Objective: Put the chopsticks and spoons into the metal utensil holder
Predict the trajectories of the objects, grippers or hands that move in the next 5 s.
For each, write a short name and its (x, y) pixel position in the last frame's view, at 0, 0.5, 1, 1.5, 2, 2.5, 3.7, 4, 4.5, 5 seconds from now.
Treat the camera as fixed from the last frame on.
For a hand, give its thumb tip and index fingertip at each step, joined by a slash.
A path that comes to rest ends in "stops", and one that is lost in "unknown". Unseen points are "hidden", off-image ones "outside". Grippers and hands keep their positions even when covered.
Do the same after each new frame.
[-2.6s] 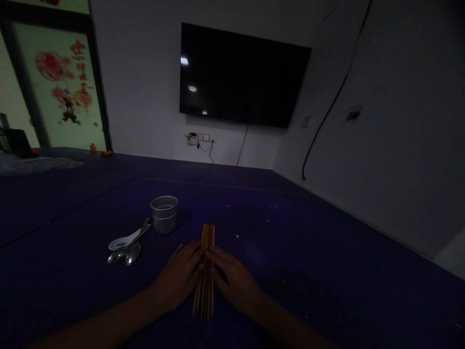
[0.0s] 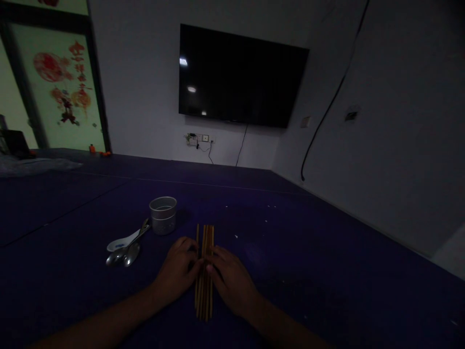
left hand: (201, 259)/(201, 270) (199, 263)/(202, 248) (203, 268)/(208, 252) (201, 265)/(208, 250) unknown
right hand: (208, 267)/(201, 261) (214, 268)/(204, 255) (212, 271)/(202, 257) (212, 271)/(203, 257) (212, 271)/(203, 256) (210, 272)/(203, 255) (208, 271)/(202, 256) (207, 269)/(201, 255) (210, 262)/(200, 256) (215, 255)/(210, 239)

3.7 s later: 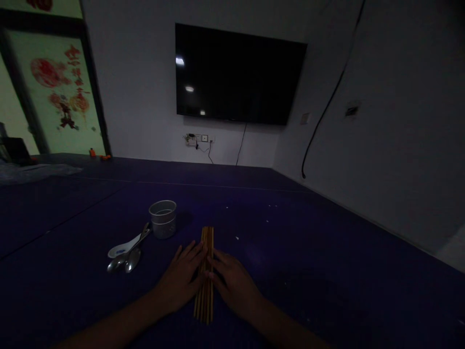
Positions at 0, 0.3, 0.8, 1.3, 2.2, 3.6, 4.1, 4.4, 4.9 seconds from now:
bundle of wooden chopsticks: (206, 274) (212, 273) (207, 283) (200, 297) (197, 310) stops
small metal spoon: (126, 254) (126, 254) (126, 254) (126, 254) hidden (220, 259) (227, 258) (226, 253) (221, 251)
left hand: (209, 273)/(210, 250) (208, 272)/(210, 250) (210, 269)/(211, 250) (210, 265)/(212, 248) (138, 241)/(140, 246) (202, 272)/(215, 256) (216, 303)/(219, 259) (218, 304)/(228, 285) (213, 285)/(221, 287)
right hand: (209, 274)/(203, 259) (208, 272)/(202, 258) (211, 265)/(201, 258) (216, 258)/(211, 241) (221, 252)/(216, 247) (209, 264)/(203, 277) (230, 248)/(224, 260) (226, 250)/(220, 260) (213, 261)/(207, 274)

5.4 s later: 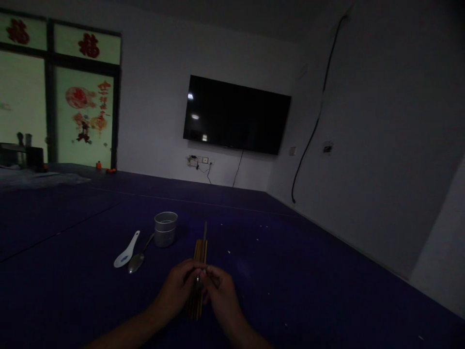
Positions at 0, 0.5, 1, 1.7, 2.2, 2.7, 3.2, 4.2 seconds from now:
small metal spoon: (203, 256) (210, 267) (212, 272) (211, 273) stops
white ceramic spoon: (127, 252) (127, 252) (127, 252) (127, 252) (127, 252) (127, 252) (127, 252) (129, 239)
left hand: (200, 270)/(210, 268) (202, 280)/(213, 269) (203, 290)/(212, 280) (202, 292)/(211, 278) (202, 292)/(212, 277) (203, 292)/(213, 274) (202, 285)/(211, 273) (131, 244)/(130, 249)
right hand: (201, 271)/(196, 273) (207, 269)/(204, 281) (211, 275)/(208, 285) (214, 278)/(205, 284) (210, 281)/(203, 280) (210, 280)/(201, 276) (212, 275)/(203, 270) (213, 269)/(204, 267)

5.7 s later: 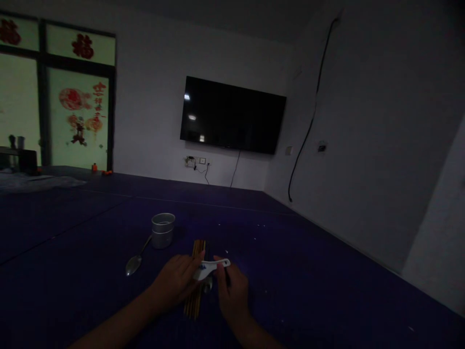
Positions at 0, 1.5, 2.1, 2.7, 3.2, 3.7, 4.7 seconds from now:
white ceramic spoon: (209, 268) (226, 259) (219, 274) stops
large metal spoon: (138, 257) (138, 257) (138, 257) (138, 257) (139, 251) (140, 247) (214, 268)
left hand: (199, 277)/(207, 254) (196, 274)/(200, 270) (198, 277)/(200, 277) (195, 267)/(191, 273) (156, 246)/(152, 256) (137, 252)/(137, 260) (202, 291)/(202, 283)
right hand: (219, 267)/(210, 262) (225, 254)/(221, 263) (214, 263)/(216, 275) (214, 264)/(215, 269) (219, 261)/(218, 260) (216, 261)/(213, 264) (219, 261)/(212, 276)

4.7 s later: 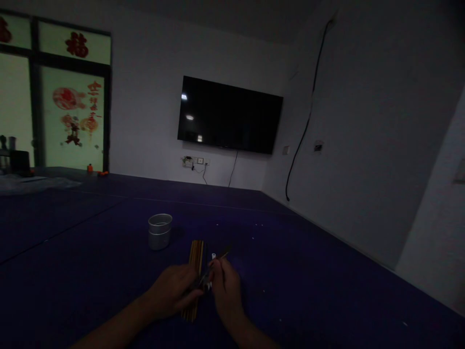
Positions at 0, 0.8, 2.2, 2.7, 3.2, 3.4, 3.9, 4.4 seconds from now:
large metal spoon: (211, 269) (230, 246) (224, 272) (224, 264) hidden hidden hidden hidden
metal utensil holder: (160, 231) (160, 231) (160, 231) (160, 231) (160, 231) (160, 231) (160, 230) (188, 242)
left hand: (200, 292)/(200, 284) (194, 274)/(195, 276) (198, 287)/(205, 272) (197, 286)/(204, 269) (196, 282)/(204, 264) (183, 255)/(187, 241) (160, 239)/(165, 227) (178, 261)/(184, 256)
right hand: (217, 261)/(210, 277) (232, 248)/(226, 260) (224, 265)/(223, 269) (224, 261)/(221, 263) (219, 259)/(216, 265) (219, 259)/(216, 265) (218, 258)/(214, 265) (204, 270)/(216, 239)

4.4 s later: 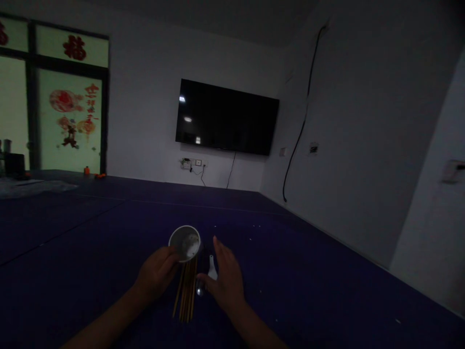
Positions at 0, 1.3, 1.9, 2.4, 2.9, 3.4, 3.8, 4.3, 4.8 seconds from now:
small bunch of wooden chopsticks: hidden hidden hidden hidden (183, 277) (180, 278) (178, 278) (175, 276) (174, 276)
metal utensil holder: (185, 244) hidden (248, 248) stops
left hand: (175, 263)/(181, 259) (185, 266)/(186, 274) (188, 258)/(183, 268) (187, 267)/(183, 276) (185, 269)/(180, 276) (185, 271)/(177, 276) (184, 272)/(177, 278) (179, 273)/(175, 275) (176, 273)/(175, 276)

